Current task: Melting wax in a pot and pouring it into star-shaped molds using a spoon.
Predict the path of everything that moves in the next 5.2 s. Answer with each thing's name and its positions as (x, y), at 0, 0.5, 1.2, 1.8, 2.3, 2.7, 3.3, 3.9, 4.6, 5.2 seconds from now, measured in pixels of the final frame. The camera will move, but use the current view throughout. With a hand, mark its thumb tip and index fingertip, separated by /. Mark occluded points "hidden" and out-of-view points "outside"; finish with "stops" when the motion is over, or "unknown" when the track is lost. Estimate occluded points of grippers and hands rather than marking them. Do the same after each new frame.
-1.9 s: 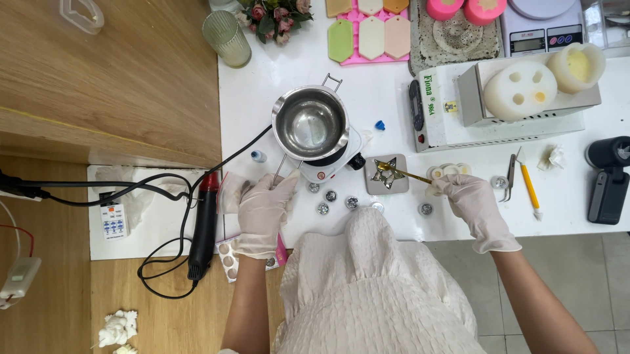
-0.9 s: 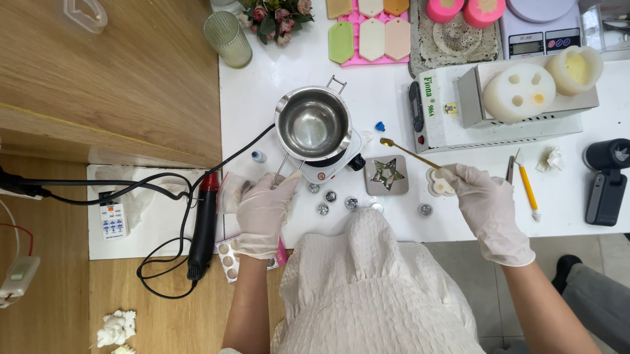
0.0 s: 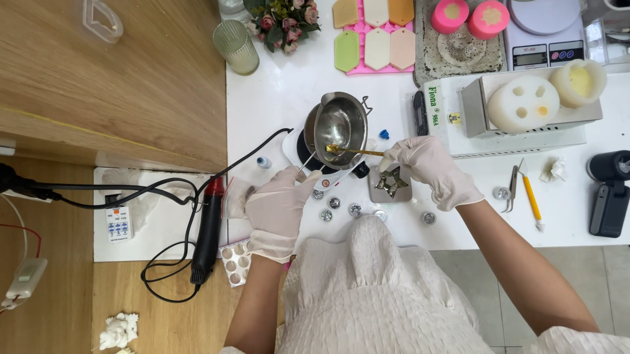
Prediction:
small steel melting pot: (340, 131) (322, 128) (317, 131) (320, 131) (333, 132) (338, 133) (321, 129) (317, 128) (316, 129) (330, 128)
long gold spoon: (358, 151) (407, 158) (410, 183) (414, 168) (370, 125) (358, 150) (408, 161) (424, 181) (423, 181) (383, 131)
left hand: (319, 180)/(303, 181) (296, 200)/(304, 180) (305, 183)/(295, 197) (305, 183)/(289, 195) (314, 180)/(298, 184) (317, 180)/(299, 185) (305, 177)/(289, 192) (306, 185)/(285, 191) (304, 187)/(286, 193) (312, 177)/(294, 185)
right hand: (392, 155)/(385, 166) (443, 168)/(436, 178) (437, 197)/(431, 202) (445, 188)/(446, 182) (392, 142)/(397, 133) (391, 154)/(386, 164) (444, 173)/(441, 182) (452, 197)/(446, 200) (446, 199)/(447, 196) (413, 152)/(417, 144)

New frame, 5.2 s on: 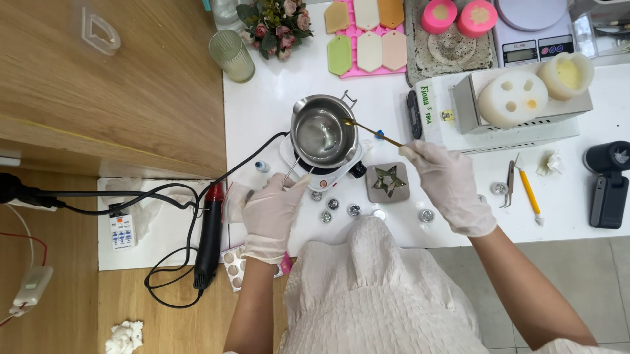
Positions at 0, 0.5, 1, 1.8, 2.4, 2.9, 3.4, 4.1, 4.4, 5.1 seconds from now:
long gold spoon: (376, 133) (357, 148) (395, 151) (422, 181) (420, 181) (417, 157) (354, 132) (390, 151) (423, 176) (417, 185)
right hand: (407, 152)/(410, 145) (390, 151)/(383, 159) (436, 161)/(429, 169) (450, 195)/(448, 200) (443, 198)/(445, 192) (444, 180)/(445, 173) (379, 139)/(382, 136) (421, 159)/(414, 174) (458, 191)/(453, 196) (440, 205)/(440, 202)

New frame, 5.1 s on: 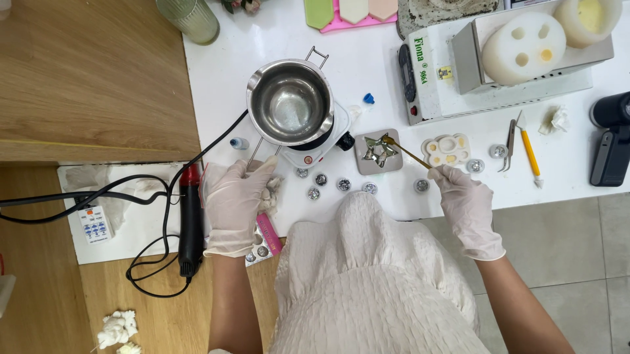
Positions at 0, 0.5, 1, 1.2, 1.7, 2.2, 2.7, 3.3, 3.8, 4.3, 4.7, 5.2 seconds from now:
small steel melting pot: (289, 102) (297, 106) (304, 102) (306, 102) (303, 99) (306, 96) (301, 89) (312, 96) (310, 94) (302, 97) stops
long gold spoon: (411, 154) (370, 122) (337, 113) (335, 114) (334, 113) (331, 114) (338, 102) (344, 106) (340, 119) (406, 133) (419, 162) (418, 163)
left hand: (273, 163)/(269, 168) (279, 166)/(268, 171) (286, 175)/(287, 160) (288, 169)/(277, 162) (287, 166)/(283, 158) (289, 156)/(274, 161) (282, 168)/(286, 144) (290, 160)/(283, 155) (291, 152)/(273, 155) (276, 168)/(279, 153) (282, 155)/(268, 164) (280, 155)/(267, 162)
right hand: (435, 175)/(435, 171) (404, 138)/(406, 134) (367, 111)/(371, 107) (365, 116)/(368, 110) (359, 112)/(363, 105) (358, 113)/(362, 107) (366, 105)/(369, 102) (378, 108)/(378, 103) (373, 124)/(370, 139) (446, 147)/(440, 159) (453, 182)/(442, 182) (445, 185)/(441, 181)

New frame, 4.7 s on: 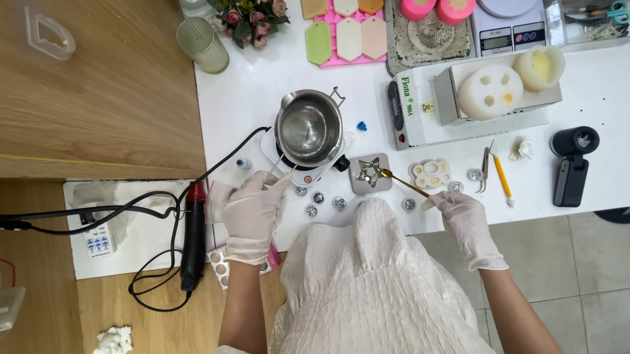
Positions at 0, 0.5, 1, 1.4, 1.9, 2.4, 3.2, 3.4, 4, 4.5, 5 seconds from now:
small steel melting pot: (309, 129) (308, 128) (311, 129) (317, 129) (313, 128) (299, 125) (297, 124) (299, 125) (313, 125) (317, 126) (311, 124)
long gold spoon: (407, 184) (406, 185) (383, 144) (346, 136) (346, 148) (409, 172) (401, 187) (402, 187) (369, 134) (346, 137) (351, 148)
left hand: (290, 180)/(275, 187) (289, 180)/(274, 186) (290, 179)/(276, 185) (292, 186)/(291, 177) (289, 188)/(287, 176) (285, 176)/(276, 189) (284, 176)/(277, 186) (285, 174)/(278, 186) (295, 179)/(281, 184) (297, 178)/(283, 181) (288, 186)/(289, 175)
right hand: (436, 202)/(427, 202) (431, 205)/(427, 201) (416, 165)/(415, 157) (371, 141)/(373, 140) (378, 149)/(377, 164) (442, 180)/(438, 185) (428, 200)/(431, 195) (426, 204)/(427, 198) (404, 153)/(402, 146) (372, 144)/(372, 141) (385, 150)/(381, 164)

